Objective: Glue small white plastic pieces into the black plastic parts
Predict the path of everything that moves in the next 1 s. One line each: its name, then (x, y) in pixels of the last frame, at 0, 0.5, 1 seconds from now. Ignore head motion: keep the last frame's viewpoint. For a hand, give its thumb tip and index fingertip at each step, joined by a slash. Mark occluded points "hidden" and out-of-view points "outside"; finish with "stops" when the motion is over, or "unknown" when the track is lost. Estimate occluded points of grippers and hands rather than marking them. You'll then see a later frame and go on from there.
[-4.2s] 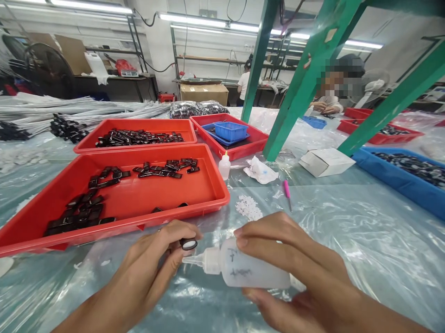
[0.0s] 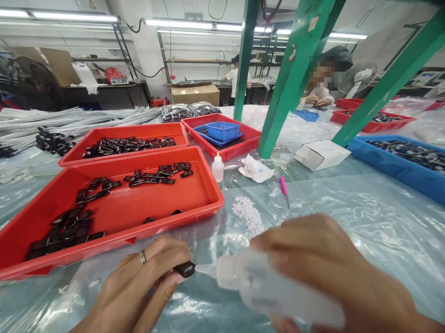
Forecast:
black plastic part: (184, 269) (190, 268) (196, 267)

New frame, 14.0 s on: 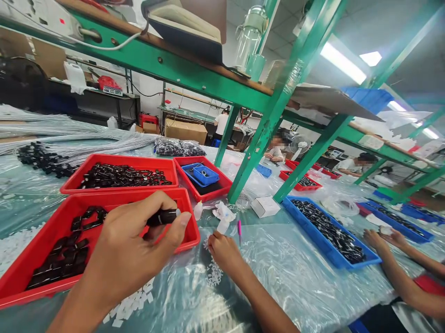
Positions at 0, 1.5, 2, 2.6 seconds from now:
black plastic part: (164, 217) (172, 216) (190, 219) (195, 218)
small white plastic piece: (178, 213) (185, 212) (199, 216) hidden
left hand: (182, 209)/(173, 224) (186, 209)/(180, 224) (193, 218)/(192, 212) (194, 221)/(202, 216)
right hand: (205, 250)/(208, 243) (208, 229)/(214, 233) (211, 213)/(209, 221) (204, 216)/(208, 223)

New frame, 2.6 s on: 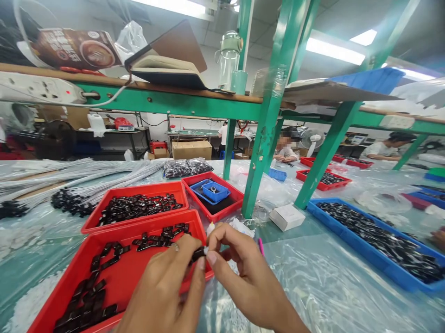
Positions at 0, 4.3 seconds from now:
black plastic part: (198, 253) (190, 259)
left hand: (196, 257)/(205, 250) (208, 246)/(199, 254)
right hand: (205, 253)/(211, 260) (205, 271)/(201, 255)

